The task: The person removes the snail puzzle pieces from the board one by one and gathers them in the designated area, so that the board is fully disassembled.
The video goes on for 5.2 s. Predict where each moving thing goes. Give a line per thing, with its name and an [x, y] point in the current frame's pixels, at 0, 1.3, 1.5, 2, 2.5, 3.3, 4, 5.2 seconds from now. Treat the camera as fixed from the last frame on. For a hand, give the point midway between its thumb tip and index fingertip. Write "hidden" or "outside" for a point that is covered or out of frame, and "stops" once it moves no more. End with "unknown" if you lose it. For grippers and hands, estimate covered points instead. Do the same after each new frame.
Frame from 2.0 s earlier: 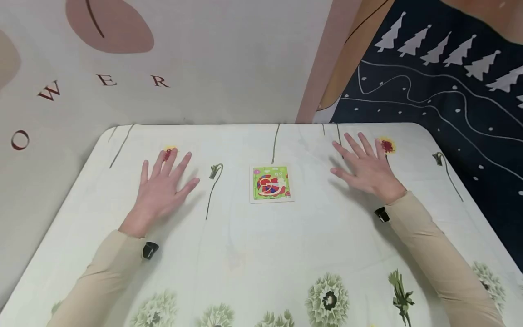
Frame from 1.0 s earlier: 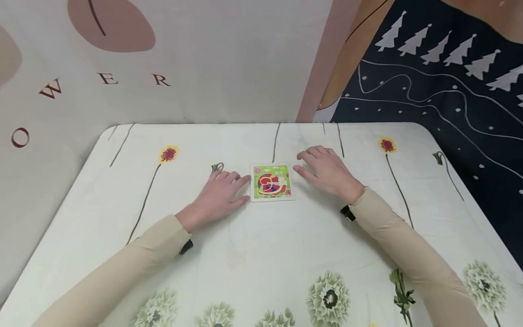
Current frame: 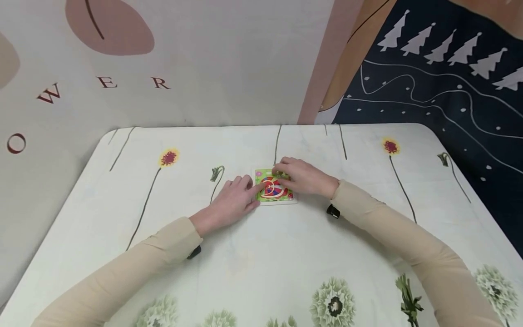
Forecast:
green corner puzzle piece with pink flower: [261, 174] [260, 172] [261, 173] [261, 172] [261, 173] [261, 172] [266, 170] [300, 169]
right hand: [268, 179] [254, 172] [254, 172] [255, 174] [256, 173] [254, 170] [258, 166] [294, 164]

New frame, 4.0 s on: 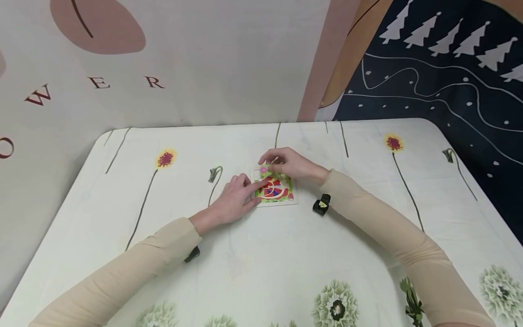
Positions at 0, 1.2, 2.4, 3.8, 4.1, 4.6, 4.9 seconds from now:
green corner puzzle piece with pink flower: [265, 170] [300, 169] [316, 170] [318, 175] stops
right hand: [257, 166] [293, 164] [309, 166] [293, 163] [286, 165] [273, 170] [264, 172]

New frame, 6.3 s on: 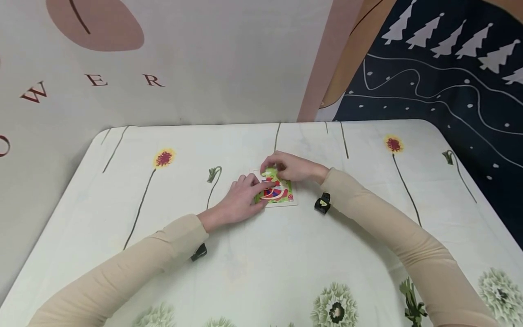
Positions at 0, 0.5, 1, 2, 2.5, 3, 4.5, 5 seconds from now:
green edge puzzle piece with red marks: [270, 174] [271, 173] [276, 171] [297, 170] [314, 169] [328, 171] [333, 172] [336, 171]
right hand: [263, 175] [263, 170] [268, 167] [291, 165] [307, 164] [320, 165] [326, 163] [312, 162]

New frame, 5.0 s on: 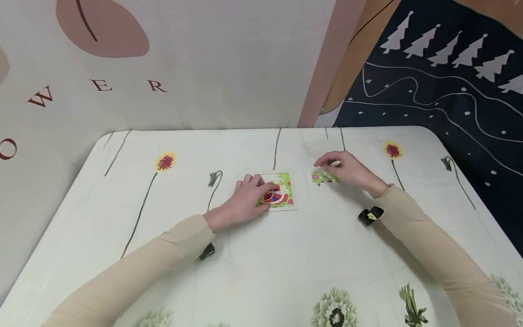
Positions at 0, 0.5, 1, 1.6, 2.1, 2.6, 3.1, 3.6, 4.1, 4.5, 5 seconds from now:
light green corner puzzle piece: [284, 178] [284, 178] [284, 178] [286, 179] [286, 179] [286, 177] [293, 176] [314, 173] [330, 173] [342, 175] [349, 178]
right hand: [313, 166] [294, 170] [280, 175] [276, 181] [276, 180] [278, 174] [287, 170] [306, 168] [323, 168] [335, 170] [343, 172]

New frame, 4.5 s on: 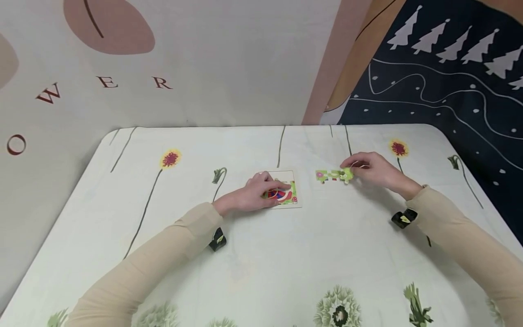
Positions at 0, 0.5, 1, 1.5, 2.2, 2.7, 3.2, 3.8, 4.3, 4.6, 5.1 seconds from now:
right hand: [340, 168] [347, 171] [346, 170] [345, 170] [343, 166] [320, 170] [303, 175] [290, 180] stops

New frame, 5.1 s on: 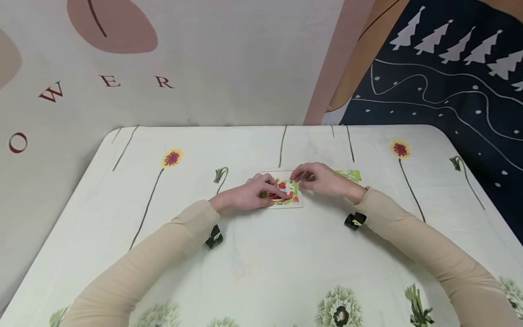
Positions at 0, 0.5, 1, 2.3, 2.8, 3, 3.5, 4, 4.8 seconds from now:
white and green snail face puzzle piece: [292, 186] [292, 187] [292, 187] [314, 181] [325, 179] [330, 179] [346, 181] [352, 184] [358, 188]
right hand: [289, 182] [289, 183] [289, 183] [312, 176] [324, 174] [331, 173] [346, 175] [352, 178] [355, 181]

